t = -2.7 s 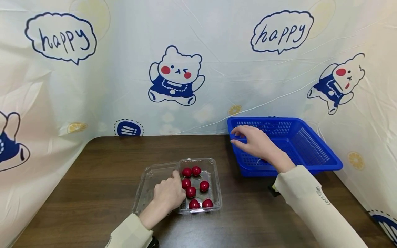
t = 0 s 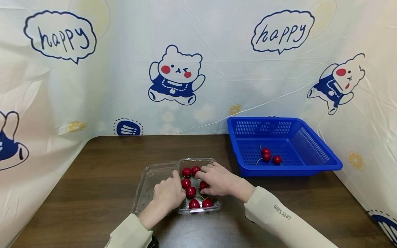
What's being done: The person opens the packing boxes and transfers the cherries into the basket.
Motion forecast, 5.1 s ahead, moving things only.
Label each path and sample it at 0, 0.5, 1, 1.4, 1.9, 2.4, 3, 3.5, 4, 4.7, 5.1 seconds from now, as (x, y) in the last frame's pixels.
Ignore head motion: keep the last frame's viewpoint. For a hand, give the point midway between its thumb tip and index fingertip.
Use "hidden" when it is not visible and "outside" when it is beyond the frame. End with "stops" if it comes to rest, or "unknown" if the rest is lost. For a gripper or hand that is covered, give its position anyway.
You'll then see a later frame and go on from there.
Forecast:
red cherry: (203, 185) (203, 185) (203, 188) (203, 189) (203, 188) (204, 183) (207, 175) (211, 169) (220, 154) (237, 142) (245, 138)
right hand: (193, 187) (195, 189) (198, 189) (198, 190) (197, 190) (196, 186) (200, 178) (202, 172) (210, 158) (227, 146) (235, 141)

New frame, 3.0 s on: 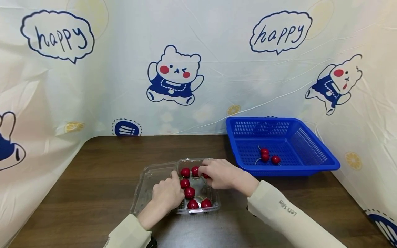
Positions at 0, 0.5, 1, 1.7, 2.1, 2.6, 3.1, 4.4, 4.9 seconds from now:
red cherry: (205, 175) (209, 169) (218, 155) (236, 142) (244, 138) (258, 137) (265, 140) (272, 150) (271, 151)
right hand: (199, 179) (200, 172) (209, 158) (226, 146) (234, 141) (249, 140) (256, 143) (263, 153) (263, 153)

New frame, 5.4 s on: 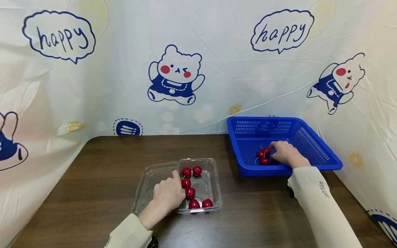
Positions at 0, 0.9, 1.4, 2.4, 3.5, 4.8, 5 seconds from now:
right hand: (265, 153) (256, 147) (246, 143) (218, 153) (197, 183) (197, 202) (197, 202)

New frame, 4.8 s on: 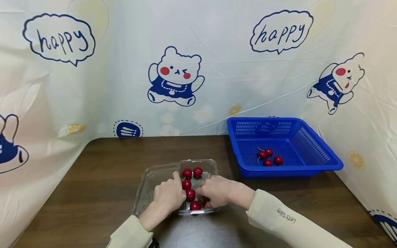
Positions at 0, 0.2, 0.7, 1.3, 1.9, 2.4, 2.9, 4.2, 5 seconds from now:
red cherry: (207, 203) (207, 203) (205, 202) (202, 199) (204, 197) (206, 190) (209, 180) (236, 140) (254, 135)
right hand: (198, 204) (198, 203) (197, 203) (198, 200) (196, 196) (197, 193) (199, 184) (225, 144) (242, 138)

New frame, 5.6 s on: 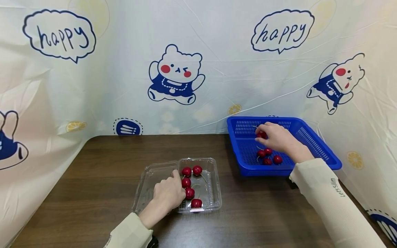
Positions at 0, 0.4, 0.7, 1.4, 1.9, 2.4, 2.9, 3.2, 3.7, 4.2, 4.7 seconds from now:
red cherry: (262, 135) (266, 137) (268, 140) (273, 146) (273, 149) (273, 150) (273, 153) (272, 157) stops
right hand: (251, 138) (254, 141) (258, 144) (263, 150) (264, 152) (263, 153) (263, 152) (264, 152) (258, 148) (250, 144) (235, 142)

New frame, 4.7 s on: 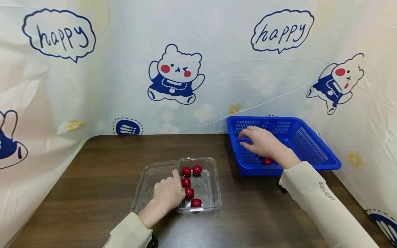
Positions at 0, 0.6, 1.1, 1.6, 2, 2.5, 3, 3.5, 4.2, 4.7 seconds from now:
right hand: (234, 142) (221, 146) (211, 154) (200, 167) (195, 177) (189, 191) (188, 202) (189, 202) (192, 201) (192, 201)

